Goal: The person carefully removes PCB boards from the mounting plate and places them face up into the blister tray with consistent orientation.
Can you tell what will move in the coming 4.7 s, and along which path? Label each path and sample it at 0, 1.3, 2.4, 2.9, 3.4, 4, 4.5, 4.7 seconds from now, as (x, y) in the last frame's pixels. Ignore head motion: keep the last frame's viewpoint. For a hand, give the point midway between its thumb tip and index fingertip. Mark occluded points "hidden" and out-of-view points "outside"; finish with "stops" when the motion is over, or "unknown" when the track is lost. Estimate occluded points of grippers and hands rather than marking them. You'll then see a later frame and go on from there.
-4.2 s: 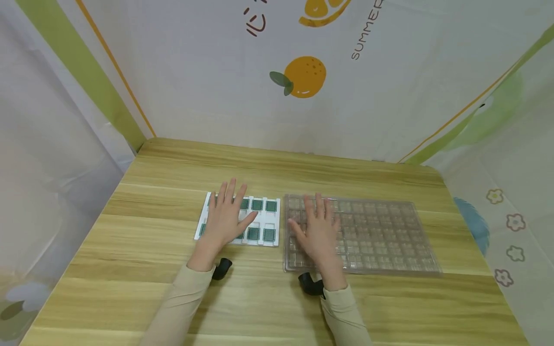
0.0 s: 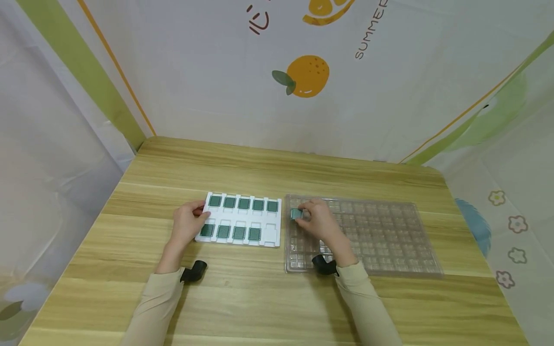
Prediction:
small green square PCB: (296, 214) (296, 202) stops
right hand: (293, 216) (292, 204) (292, 203) (292, 204) (290, 206) (283, 214) (273, 221) (269, 224)

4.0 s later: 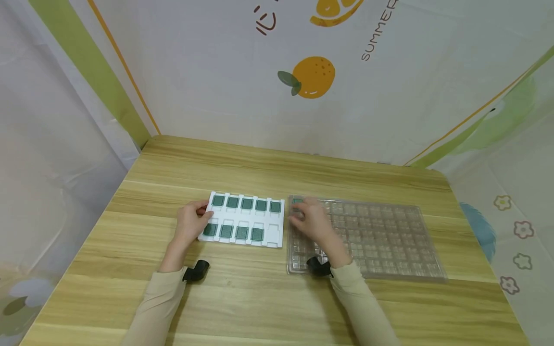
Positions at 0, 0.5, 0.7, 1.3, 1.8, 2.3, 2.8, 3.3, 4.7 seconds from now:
small green square PCB: (257, 235) (257, 235) (257, 235) (257, 235) (257, 234) (257, 234) (262, 229) (271, 227) (302, 216)
right hand: (286, 214) (277, 222) (272, 225) (258, 233) (254, 235) (254, 236) (259, 232) (268, 228) (299, 219)

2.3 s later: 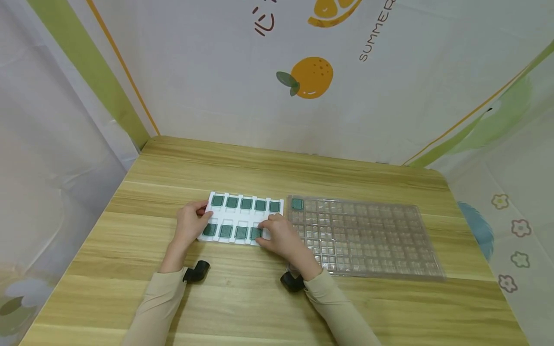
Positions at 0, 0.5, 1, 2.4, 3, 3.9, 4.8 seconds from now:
small green square PCB: (256, 234) (261, 228) (270, 226) (301, 216) (309, 207) stops
right hand: (253, 235) (259, 231) (267, 228) (298, 218) (307, 209) (309, 205) (305, 207)

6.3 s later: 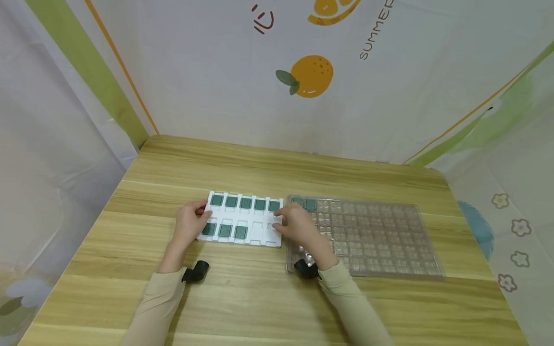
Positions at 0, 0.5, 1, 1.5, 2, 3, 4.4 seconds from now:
small green square PCB: (241, 232) (241, 232) (241, 232) (241, 231) (242, 230) (263, 222) (293, 218)
right hand: (270, 222) (250, 228) (237, 232) (236, 234) (238, 232) (259, 224) (289, 220)

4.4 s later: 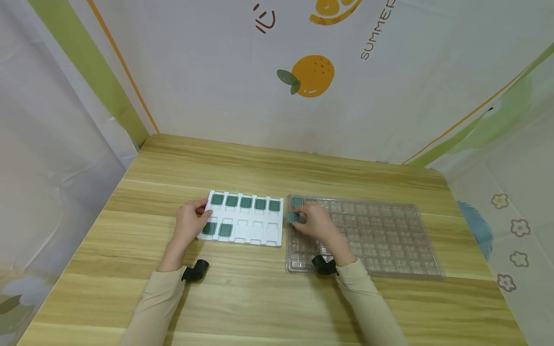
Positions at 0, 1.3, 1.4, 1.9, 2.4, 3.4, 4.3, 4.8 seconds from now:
small green square PCB: (293, 217) (324, 204) stops
right hand: (289, 220) (321, 206) (321, 206) (321, 206) (321, 205) (316, 206) (300, 213) (289, 217)

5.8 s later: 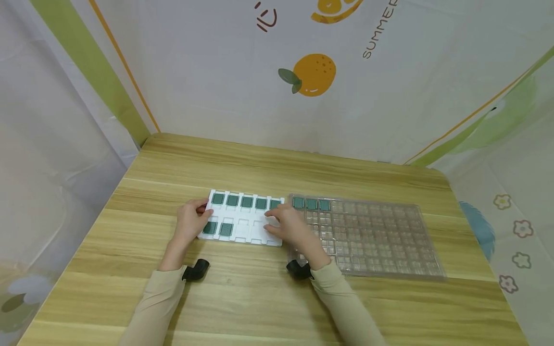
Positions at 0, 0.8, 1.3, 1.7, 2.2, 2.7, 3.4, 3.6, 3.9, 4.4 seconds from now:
small green square PCB: (226, 229) (226, 229) (226, 229) (226, 229) (226, 228) (228, 229) (247, 224) (252, 223) (258, 221) (272, 220)
right hand: (261, 222) (234, 227) (225, 229) (222, 230) (222, 230) (224, 229) (243, 226) (248, 225) (255, 223) (268, 221)

